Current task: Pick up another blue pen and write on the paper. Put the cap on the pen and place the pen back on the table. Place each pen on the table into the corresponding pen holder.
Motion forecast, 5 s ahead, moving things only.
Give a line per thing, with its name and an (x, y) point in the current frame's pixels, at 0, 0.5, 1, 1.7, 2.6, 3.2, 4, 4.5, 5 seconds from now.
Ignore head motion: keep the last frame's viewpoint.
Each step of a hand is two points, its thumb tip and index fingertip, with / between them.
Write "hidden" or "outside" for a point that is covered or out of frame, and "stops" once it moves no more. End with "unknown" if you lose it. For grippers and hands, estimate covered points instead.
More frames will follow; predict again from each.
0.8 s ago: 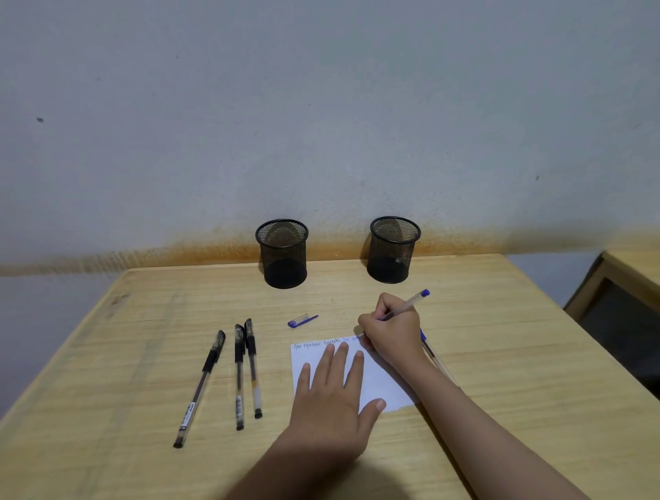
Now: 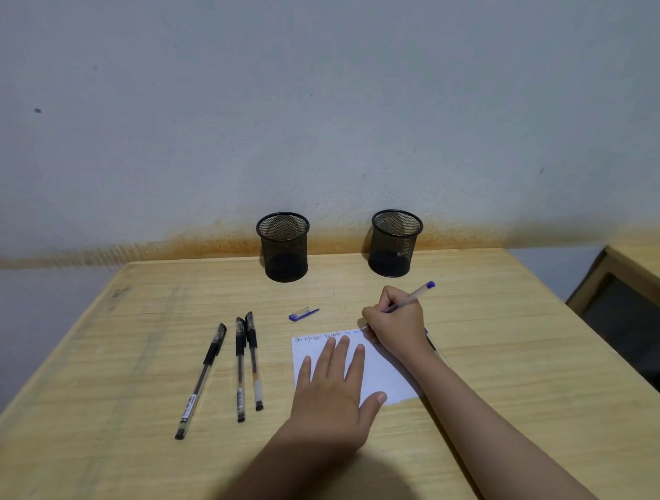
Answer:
blue pen: (398, 305) (400, 306) (408, 306) (396, 293) (386, 302) (405, 324) (433, 333) (440, 275) (403, 202)
blue pen cap: (303, 313) (303, 313) (303, 313) (317, 307) (340, 310) (372, 293) (414, 312) (435, 230) (417, 169)
bunch of three black pens: (232, 370) (232, 370) (232, 370) (232, 370) (232, 370) (232, 370) (247, 361) (250, 303) (274, 191)
blue pen: (433, 347) (433, 347) (433, 347) (433, 347) (433, 347) (433, 347) (444, 341) (445, 273) (410, 202)
left hand: (385, 395)/(365, 334) (384, 394)/(364, 333) (383, 380)/(362, 337) (316, 306)/(318, 303) (331, 313)/(339, 311) (318, 315)/(313, 291) (259, 336)/(246, 336) (260, 268)/(267, 268) (267, 174)/(274, 165)
right hand: (371, 311)/(380, 315) (375, 311)/(386, 316) (384, 308)/(394, 318) (371, 290)/(368, 285) (356, 304)/(350, 298) (386, 312)/(387, 303) (417, 322)/(430, 322) (427, 250)/(422, 251) (405, 188)/(401, 181)

